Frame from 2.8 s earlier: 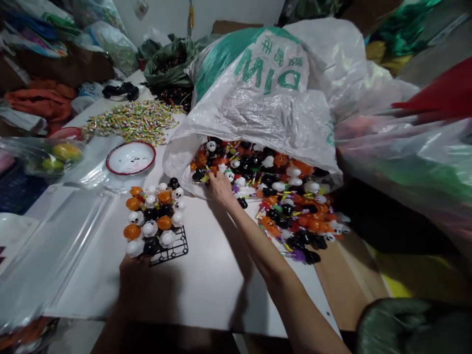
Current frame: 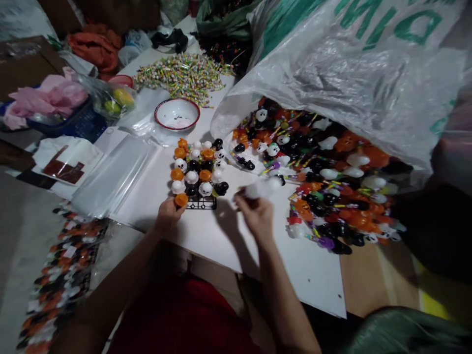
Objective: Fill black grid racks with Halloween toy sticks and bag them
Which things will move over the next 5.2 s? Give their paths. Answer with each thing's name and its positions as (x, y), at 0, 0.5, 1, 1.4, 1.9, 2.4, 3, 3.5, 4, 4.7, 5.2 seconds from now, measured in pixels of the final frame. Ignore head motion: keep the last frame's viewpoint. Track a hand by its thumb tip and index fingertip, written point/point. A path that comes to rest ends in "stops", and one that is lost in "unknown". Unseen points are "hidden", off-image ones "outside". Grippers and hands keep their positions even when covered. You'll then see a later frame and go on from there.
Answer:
black grid rack with toy sticks: (196, 180) (200, 176) (201, 172) (201, 177) (200, 174) (199, 178) (199, 178) (199, 178) (199, 178) (200, 174) (198, 190)
orange pumpkin toy stick: (181, 201) (181, 197) (181, 197) (181, 197) (181, 197) (181, 197) (181, 197) (181, 197) (181, 197) (181, 196) (181, 215)
black-headed toy stick: (221, 189) (221, 189) (221, 189) (221, 189) (221, 189) (221, 189) (221, 189) (221, 189) (221, 189) (222, 183) (223, 199)
white ghost toy stick: (251, 192) (205, 211) (202, 205) (196, 201) (196, 201) (196, 201) (196, 201) (196, 201) (196, 201) (194, 197) (196, 216)
orange pumpkin toy stick with red collar: hidden hidden hidden (311, 203) (258, 206) (261, 213) (355, 278) (224, 207) (210, 200) (210, 197) (209, 214)
black toy stick with purple collar: (333, 245) (333, 245) (333, 245) (333, 245) (333, 245) (333, 245) (249, 259) (195, 229) (189, 223) (224, 201) (225, 215)
left hand: (186, 206)/(181, 207) (209, 214)/(205, 188) (213, 207)/(216, 189) (208, 206)/(210, 191) (211, 201)/(217, 187) (228, 243)/(235, 237) (236, 248)/(241, 247) (200, 223)/(201, 218) (198, 224)/(199, 220) (184, 206)/(180, 207) (180, 215)/(181, 213)
right hand: (230, 194)/(232, 192) (199, 211)/(198, 210) (197, 210)/(194, 210) (296, 191)/(289, 192) (252, 217)/(256, 215) (242, 221)/(247, 211) (276, 239)/(277, 233) (212, 206)/(211, 202) (207, 209)/(205, 203) (217, 205)/(217, 204) (215, 217)/(216, 218)

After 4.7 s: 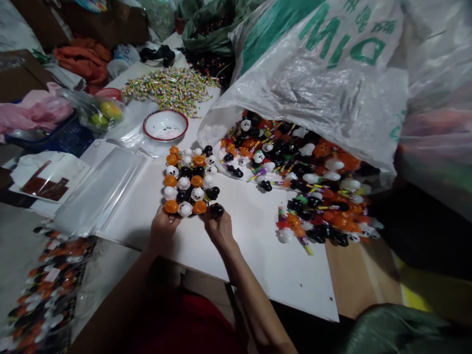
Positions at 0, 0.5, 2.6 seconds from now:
black grid rack with toy sticks: (190, 185) (188, 201) (181, 235)
orange pumpkin toy stick: (171, 207) (171, 228) (158, 266)
black-headed toy stick: (212, 193) (213, 209) (206, 247)
white ghost toy stick: (185, 208) (187, 228) (175, 266)
orange pumpkin toy stick with red collar: (200, 207) (199, 226) (192, 266)
black toy stick with purple collar: (215, 210) (212, 227) (207, 268)
left hand: (176, 217)/(172, 219) (172, 227)/(173, 224) (122, 101)/(120, 105)
right hand: (208, 215)/(208, 214) (206, 228)/(208, 228) (202, 133)/(211, 123)

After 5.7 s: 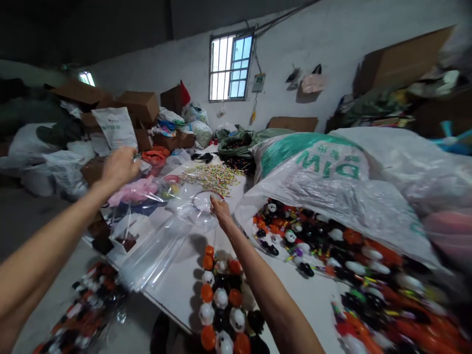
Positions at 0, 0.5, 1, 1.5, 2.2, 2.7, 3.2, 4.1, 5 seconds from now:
black grid rack with toy sticks: (227, 307) (227, 307) (227, 307) (227, 307) (225, 315) outside outside outside (227, 263)
orange pumpkin toy stick: (208, 337) (208, 337) (208, 337) (208, 337) (202, 352) outside outside outside hidden
black-headed toy stick: (255, 322) (255, 322) (255, 322) (255, 322) (255, 336) outside outside outside hidden
white ghost toy stick: (224, 343) (224, 343) (224, 343) (224, 343) outside outside outside outside hidden
orange pumpkin toy stick with red collar: (242, 345) (242, 345) (242, 345) (242, 345) outside outside outside outside hidden
black toy stick with purple collar: (259, 346) (259, 346) (259, 346) (259, 346) outside outside outside outside hidden
clear plastic bag: (168, 205) (193, 243) (181, 235) (225, 226) (222, 242) (227, 263) (222, 295) (233, 337) (231, 264)
left hand: (151, 163)/(144, 163) (185, 207)/(179, 211) (167, 204)/(172, 202) (208, 226)/(204, 229) (203, 275)/(205, 269) unknown

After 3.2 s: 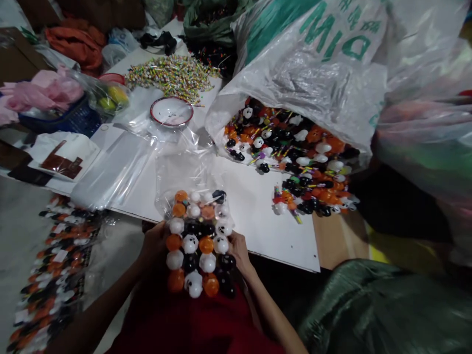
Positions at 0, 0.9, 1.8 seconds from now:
black grid rack with toy sticks: (198, 245) (199, 241) (180, 166)
clear plastic bag: (192, 197) (200, 222) (189, 169)
right hand: (218, 229)/(219, 236) (241, 274)/(237, 282) (254, 148)/(253, 147)

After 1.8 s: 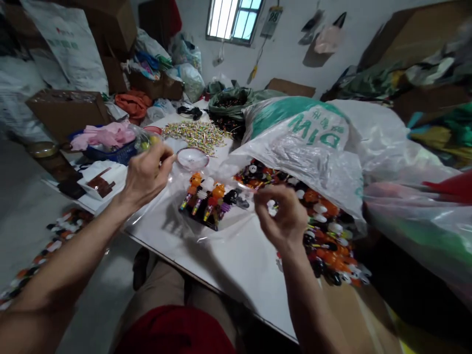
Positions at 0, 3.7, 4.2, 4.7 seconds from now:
black grid rack with toy sticks: (209, 202) hidden hidden (103, 255)
clear plastic bag: (212, 205) hidden hidden (88, 263)
small paper label: hidden (194, 164) (197, 160) (151, 228)
right hand: (258, 199)/(257, 198) (192, 163)/(192, 163) (197, 149)/(196, 153) (153, 221)/(159, 226)

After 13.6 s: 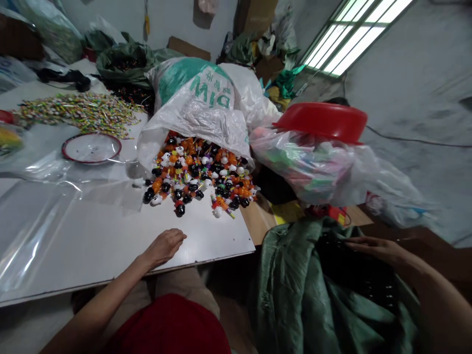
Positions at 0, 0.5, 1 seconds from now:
empty black grid rack: (369, 275) (273, 237) (194, 205)
left hand: (182, 240)/(188, 239) (176, 237)/(181, 235) (175, 225)/(174, 218)

